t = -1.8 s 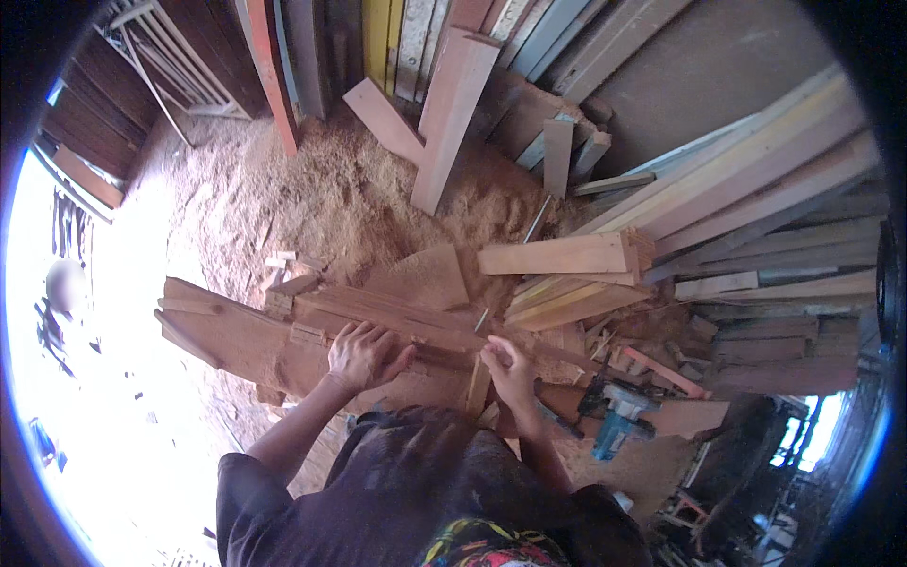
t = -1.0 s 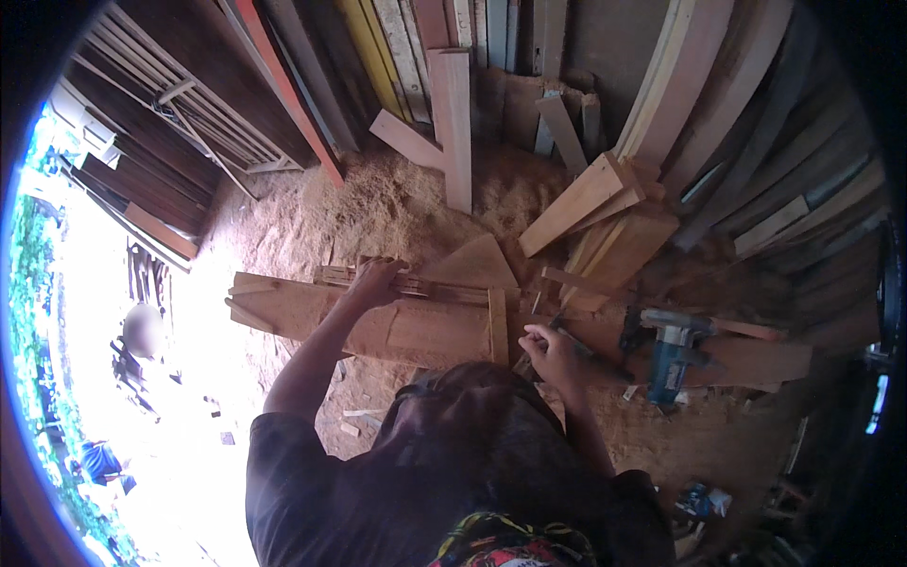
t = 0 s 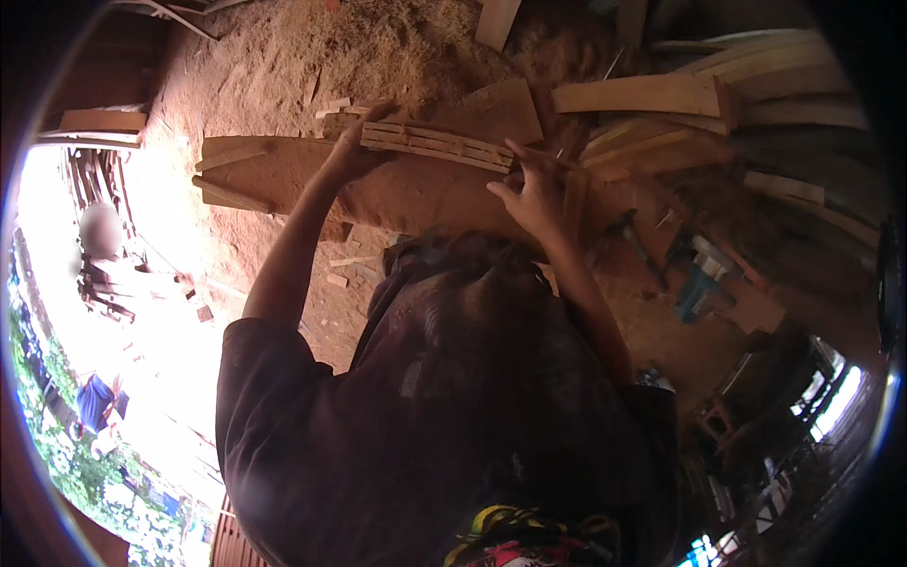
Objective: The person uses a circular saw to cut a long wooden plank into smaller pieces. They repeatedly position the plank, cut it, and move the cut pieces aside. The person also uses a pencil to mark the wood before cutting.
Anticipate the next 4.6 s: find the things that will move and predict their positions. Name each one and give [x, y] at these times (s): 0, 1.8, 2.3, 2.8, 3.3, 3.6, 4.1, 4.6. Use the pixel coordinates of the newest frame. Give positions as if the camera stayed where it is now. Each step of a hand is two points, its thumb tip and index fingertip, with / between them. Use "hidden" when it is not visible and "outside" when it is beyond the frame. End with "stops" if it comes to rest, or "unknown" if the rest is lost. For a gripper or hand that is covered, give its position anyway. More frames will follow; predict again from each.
stack of wide wooden boards: [437, 146] outside [533, 2] outside [528, 12] stops

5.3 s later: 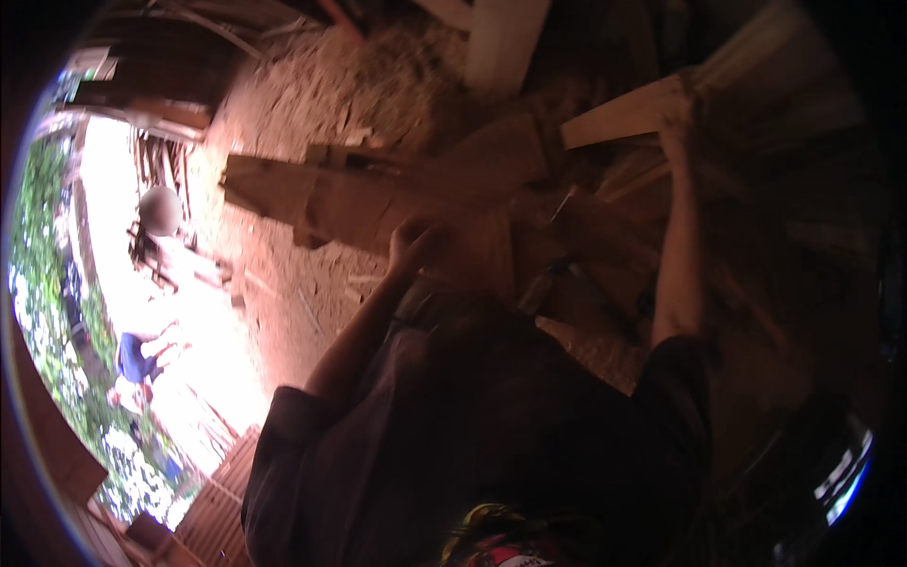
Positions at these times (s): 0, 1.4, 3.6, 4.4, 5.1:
long wooden plank: [624, 113] [489, 227] [280, 66] [266, 73] [413, 19]
left hand: [436, 229]/[436, 226] [442, 270]/[426, 192] [291, 168]/[302, 106] [292, 154]/[301, 89] [338, 185]/[346, 131]

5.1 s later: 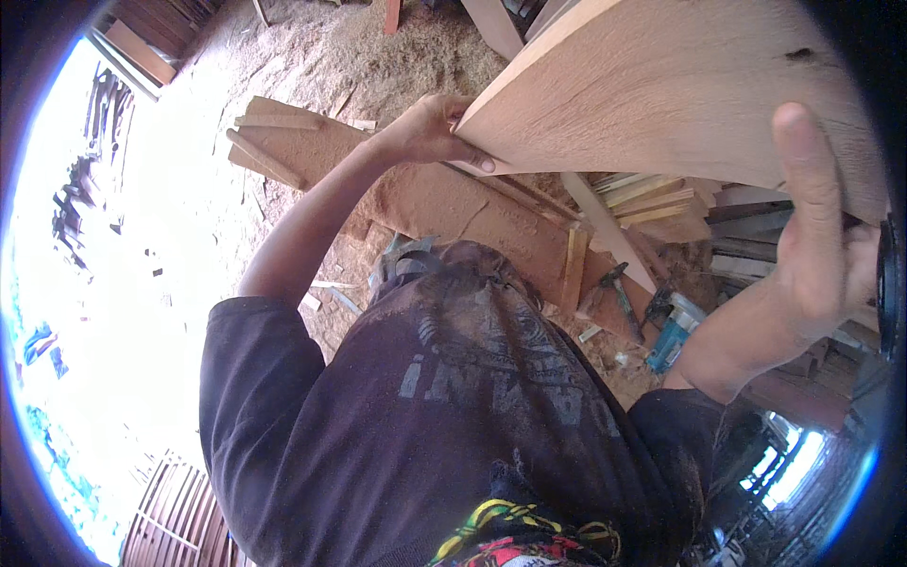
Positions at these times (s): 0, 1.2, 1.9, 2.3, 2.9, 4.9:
long wooden plank: [666, 99] [485, 157] [462, 150] [474, 134] [485, 180] hidden
left hand: [488, 173]/[492, 121] [450, 95]/[457, 80] [441, 187]/[448, 147] [427, 175]/[454, 151] [410, 169]/[427, 146] [409, 242]/[394, 228]

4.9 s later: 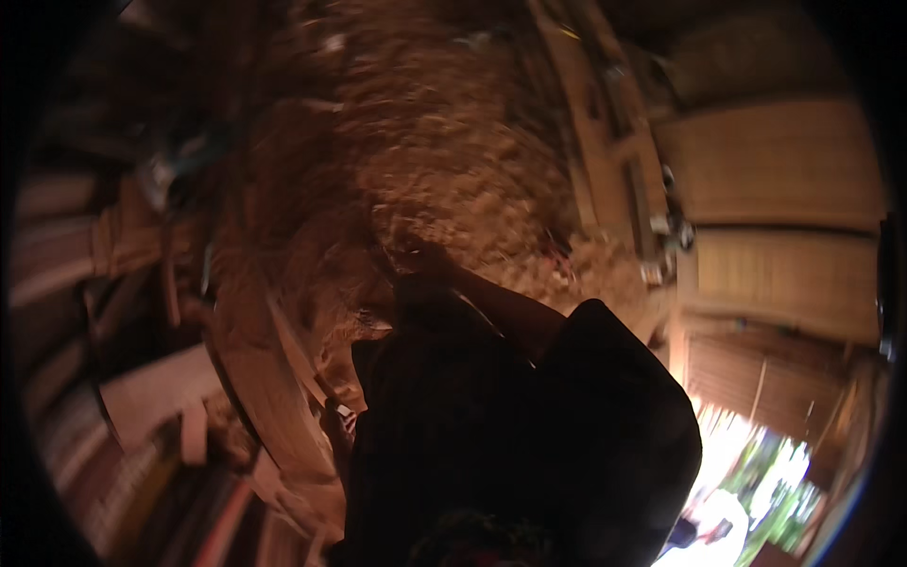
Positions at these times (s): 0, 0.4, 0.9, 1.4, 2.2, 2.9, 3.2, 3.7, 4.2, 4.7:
teal circular saw: [177, 163] [177, 163] [177, 163] [177, 163] [177, 163] [177, 163] [177, 163] [177, 163] [203, 132] [156, 158]
left hand: [330, 396]/[334, 402] [331, 336]/[317, 334] [366, 262]/[351, 253] [391, 260]/[380, 253] [332, 308]/[326, 303] [347, 370]/[352, 366] [349, 361]/[354, 352] [340, 320]/[345, 315] [328, 317]/[332, 312] [262, 428]/[257, 460]
right hand: [404, 267]/[403, 249] [453, 266]/[451, 269] [686, 173]/[677, 167] [534, 228]/[535, 227] [455, 265]/[459, 263] [310, 203]/[306, 193] [231, 218]/[215, 218] [190, 200]/[171, 204] [214, 99]/[196, 106] [146, 153]/[147, 139]

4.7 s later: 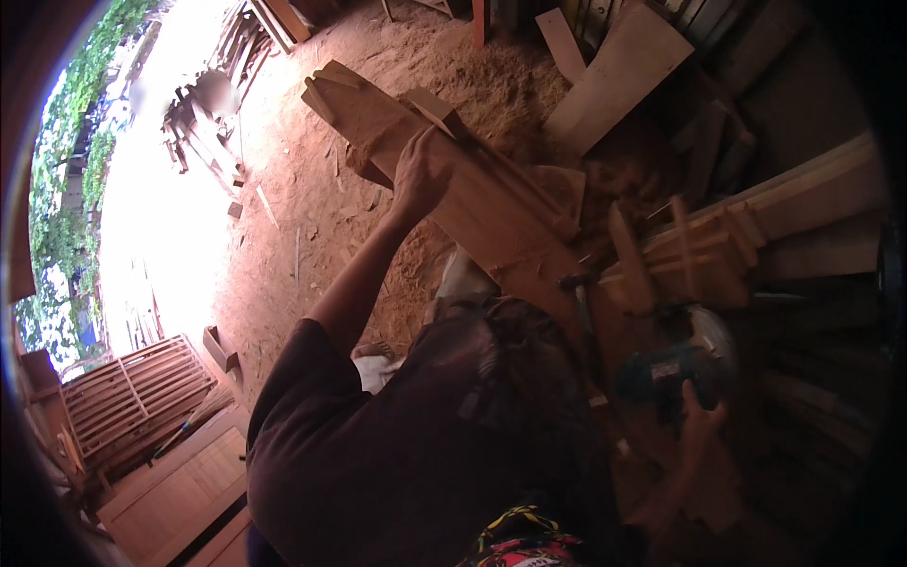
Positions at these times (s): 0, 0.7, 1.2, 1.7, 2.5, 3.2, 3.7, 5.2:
teal circular saw: [683, 369] [566, 222] [461, 143] [458, 148] [450, 182] [443, 176] [444, 168] [435, 168]
left hand: [448, 166]/[432, 125] [378, 154]/[362, 123] [578, 178]/[598, 150] [547, 191]/[554, 172] [425, 111]/[403, 121] [412, 103]/[412, 117] [417, 94]/[420, 116] [403, 95]/[401, 110]
right hand: [689, 382]/[701, 379] [570, 249]/[579, 238] [444, 223]/[460, 189] [442, 226]/[457, 195] [420, 241]/[424, 199] [410, 228]/[420, 196] [408, 226]/[415, 198] [396, 221]/[403, 191]

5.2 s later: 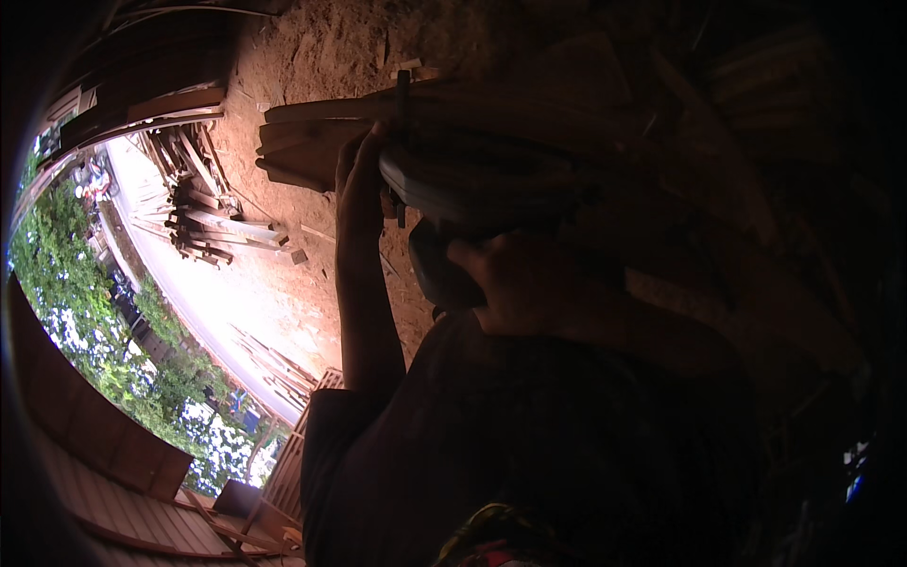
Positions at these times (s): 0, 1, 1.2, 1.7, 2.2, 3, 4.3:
teal circular saw: [475, 191] [465, 189] [463, 191] [457, 189] [452, 189] [444, 189] [435, 188]
left hand: [370, 128]/[380, 130] [362, 126]/[382, 129] [362, 125]/[382, 130] [357, 126]/[377, 129] [353, 124]/[374, 128] [347, 125]/[368, 129] [342, 124]/[361, 129]
right hand: [481, 307]/[465, 262] [470, 303]/[457, 262] [468, 305]/[457, 263] [459, 300]/[450, 259] [456, 298]/[443, 258] [445, 298]/[434, 254] [440, 293]/[427, 255]

